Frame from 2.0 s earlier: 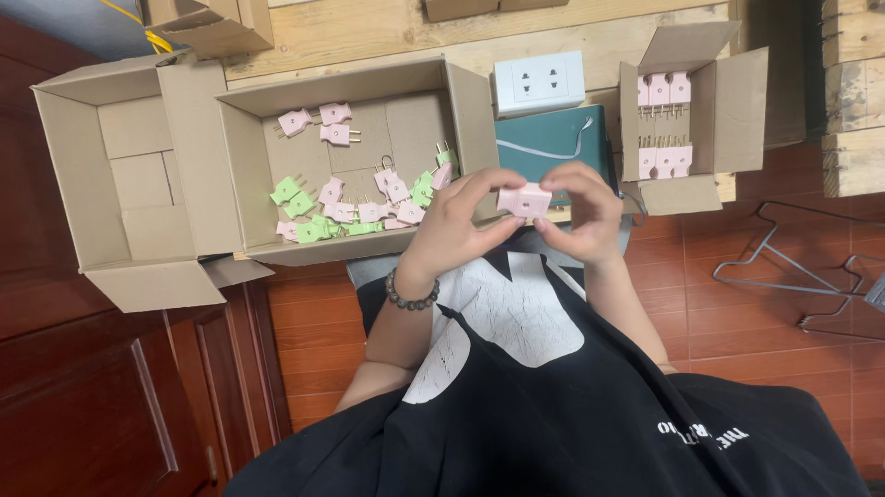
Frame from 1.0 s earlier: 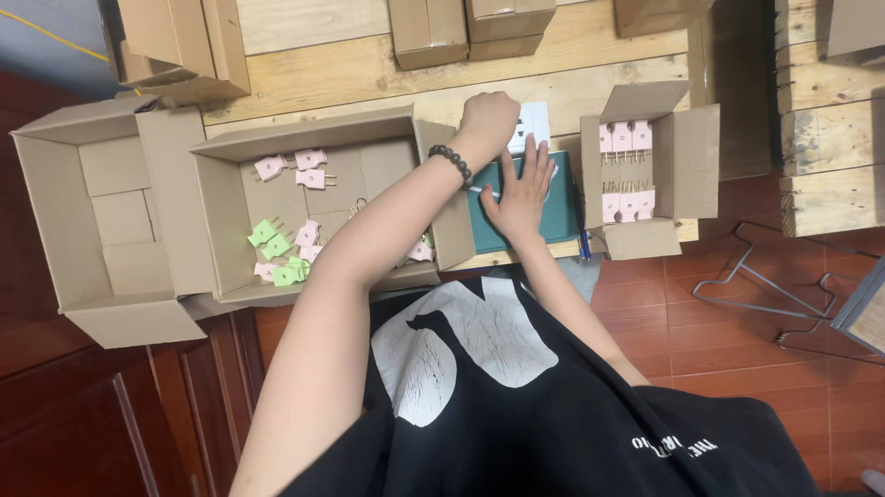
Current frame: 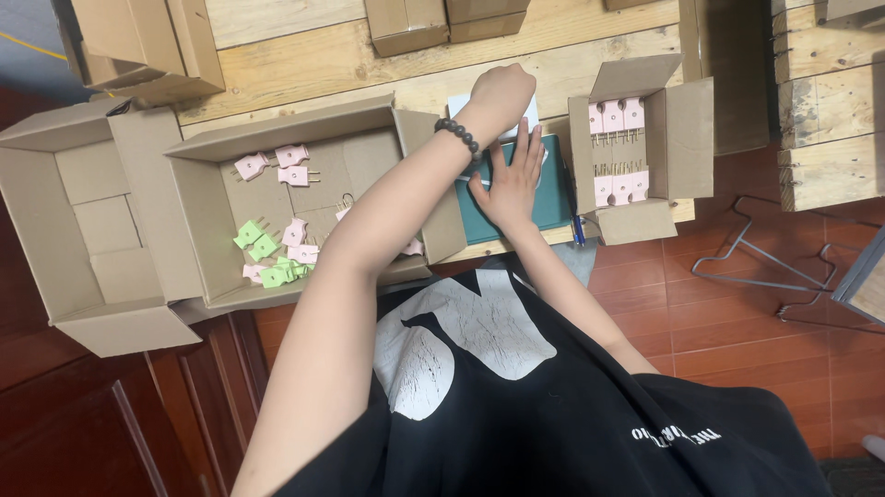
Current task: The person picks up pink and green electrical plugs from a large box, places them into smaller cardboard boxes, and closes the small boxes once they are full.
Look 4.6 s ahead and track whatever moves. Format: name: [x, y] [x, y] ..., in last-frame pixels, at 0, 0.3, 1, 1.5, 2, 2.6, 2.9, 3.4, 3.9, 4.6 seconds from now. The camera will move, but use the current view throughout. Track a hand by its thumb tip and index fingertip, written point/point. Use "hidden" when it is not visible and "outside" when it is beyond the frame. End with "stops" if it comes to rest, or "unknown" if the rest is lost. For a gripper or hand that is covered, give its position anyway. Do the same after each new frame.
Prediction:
pink plug: hidden hidden hidden [616, 95] [664, 175] [640, 181] stops
pink plug: [368, 250] [368, 250] [368, 250] [368, 250] [368, 250] [368, 250] [368, 250] [368, 250] [368, 250] [405, 271]
left hand: [501, 99]/[511, 105] [513, 99]/[523, 108] [508, 98]/[515, 96] [609, 106]/[625, 87] [636, 164]/[648, 165] [755, 216]/[769, 219] outside outside [332, 209]/[366, 211] [399, 291]/[393, 249]
right hand: [477, 173]/[486, 142] [473, 171]/[494, 140] [473, 167]/[493, 132] [473, 167]/[497, 128] [483, 166]/[494, 118] [478, 168]/[490, 122] [476, 169]/[486, 124] [478, 164]/[485, 121] [475, 164]/[481, 121] [419, 293]/[428, 223]

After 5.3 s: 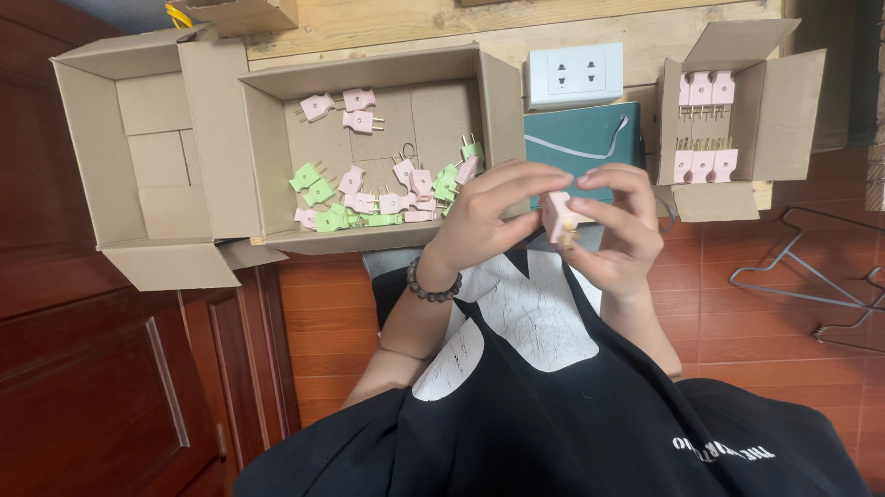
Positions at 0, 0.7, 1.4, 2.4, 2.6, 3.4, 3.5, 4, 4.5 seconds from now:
left hand: [554, 209]/[569, 183] [546, 230]/[555, 192] [540, 213]/[550, 180] [570, 246]/[570, 203] [568, 234]/[570, 202] [555, 256]/[543, 217] [555, 258]/[546, 214] [558, 233]/[563, 198] [557, 255]/[550, 203]
right hand: [549, 233]/[570, 201] [562, 232]/[590, 192] [555, 230]/[581, 196] [542, 238]/[552, 180] [536, 228]/[549, 174] [573, 247]/[582, 230] [571, 246]/[580, 227] [553, 257]/[570, 223] [580, 236]/[565, 200]

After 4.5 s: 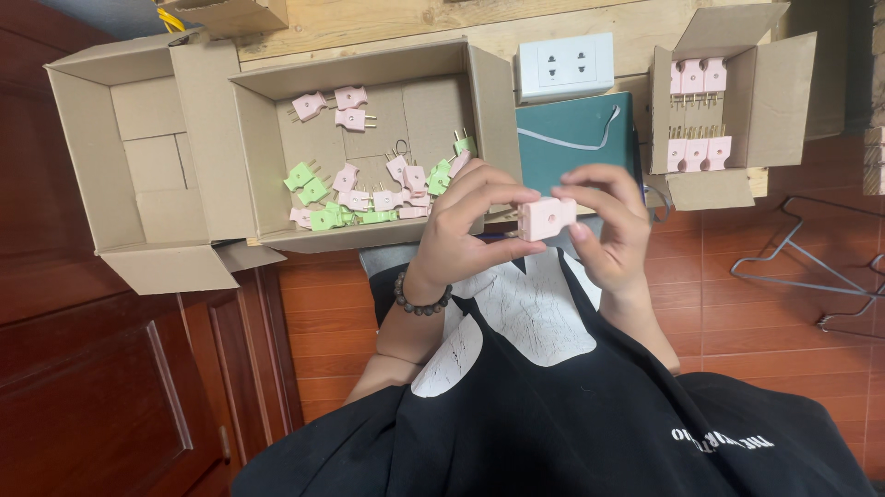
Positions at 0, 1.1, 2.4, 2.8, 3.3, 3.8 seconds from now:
pink plug: [546, 218] [559, 214] [540, 213] [535, 202] [555, 92] hidden
left hand: [547, 246]/[539, 195] [541, 233]/[548, 197] [538, 223]/[541, 190] [540, 224]/[538, 181] [554, 110]/[549, 81] [567, 43]/[573, 53]
right hand: [571, 227]/[556, 192] [571, 226]/[581, 195] [553, 231]/[560, 186] [553, 219]/[549, 176] [561, 122]/[573, 89] [569, 100]/[582, 73]

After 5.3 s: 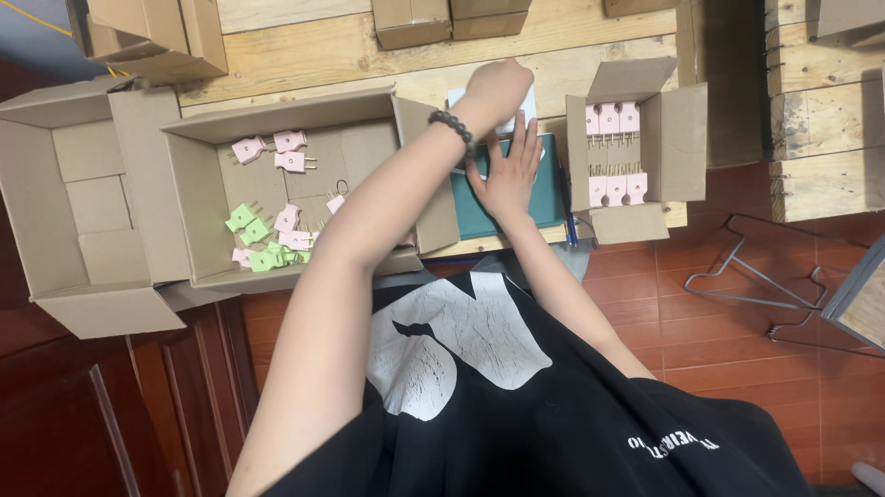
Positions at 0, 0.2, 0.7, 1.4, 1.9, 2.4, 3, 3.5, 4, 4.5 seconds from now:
pink plug: hidden hidden hidden [482, 219] [617, 119] [605, 120] [587, 130] stops
pink plug: [290, 162] [290, 162] [290, 162] [290, 162] [290, 162] [290, 162] [300, 167] [308, 172] [454, 256] [475, 271]
left hand: [498, 92]/[508, 101] [511, 97]/[521, 105] [508, 107]/[512, 81] [486, 237]/[502, 209] [452, 264]/[457, 248] [442, 284]/[448, 268] [302, 163]/[300, 149] [299, 172]/[297, 156] [427, 296]/[434, 267] [459, 287]/[462, 266]
right hand: [470, 159]/[485, 129] [466, 159]/[491, 128] [469, 152]/[490, 124] [490, 233]/[497, 207] [622, 130]/[623, 131] [591, 123]/[619, 149] [478, 204]/[489, 210] [476, 243]/[484, 245] [449, 277]/[464, 231] [446, 305]/[467, 271]

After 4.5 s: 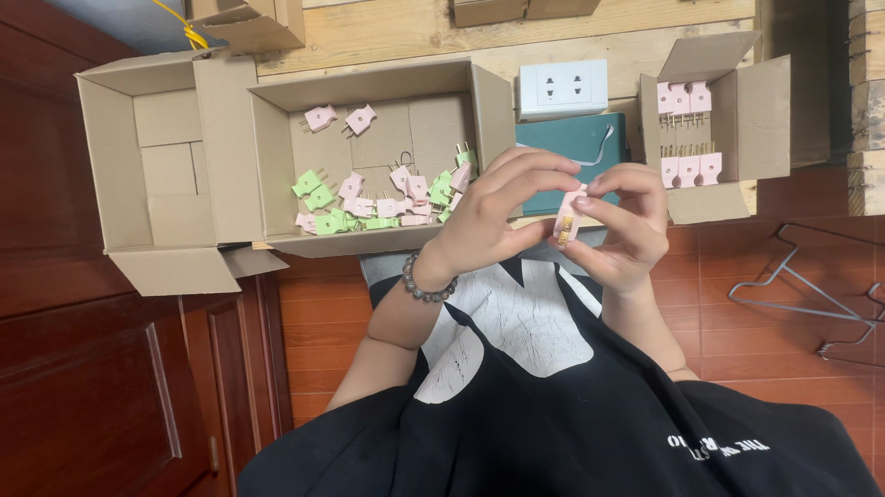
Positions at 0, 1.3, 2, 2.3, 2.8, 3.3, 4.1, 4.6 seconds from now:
pink plug: [568, 215] [548, 213] [577, 201] [573, 195] [575, 192] [584, 200] [574, 209] [567, 215]
left hand: [566, 218]/[582, 187] [543, 231]/[546, 189] [377, 252]/[367, 246] [378, 259]/[368, 258] [378, 254]/[373, 260] [375, 269]/[374, 279] [541, 208]/[549, 178] [548, 232]/[543, 197]
right hand: [549, 237]/[577, 200] [552, 241]/[574, 195] [588, 231]/[596, 178] [586, 221]/[592, 174] [591, 218]/[593, 172] [597, 227]/[603, 179] [581, 241]/[599, 189] [590, 242]/[575, 204]

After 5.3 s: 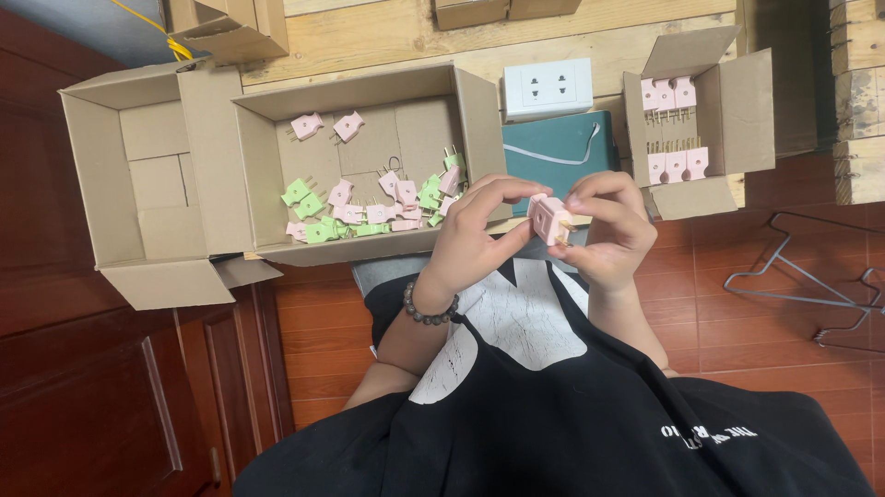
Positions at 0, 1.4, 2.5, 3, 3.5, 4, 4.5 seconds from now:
pink plug: [548, 218] [536, 230] [544, 225] [544, 220] [540, 218] [552, 237] [532, 234]
left hand: [538, 220]/[540, 191] [540, 240]/[534, 210] [543, 240]/[542, 197] [539, 246]/[531, 195] [523, 219]/[530, 216] [546, 245]/[547, 212] [543, 250]/[533, 208]
right hand: [542, 248]/[568, 204] [559, 241]/[560, 201] [550, 247]/[559, 213] [561, 236]/[565, 205] [554, 230]/[562, 214] [562, 232]/[539, 203] [558, 235]/[557, 189]

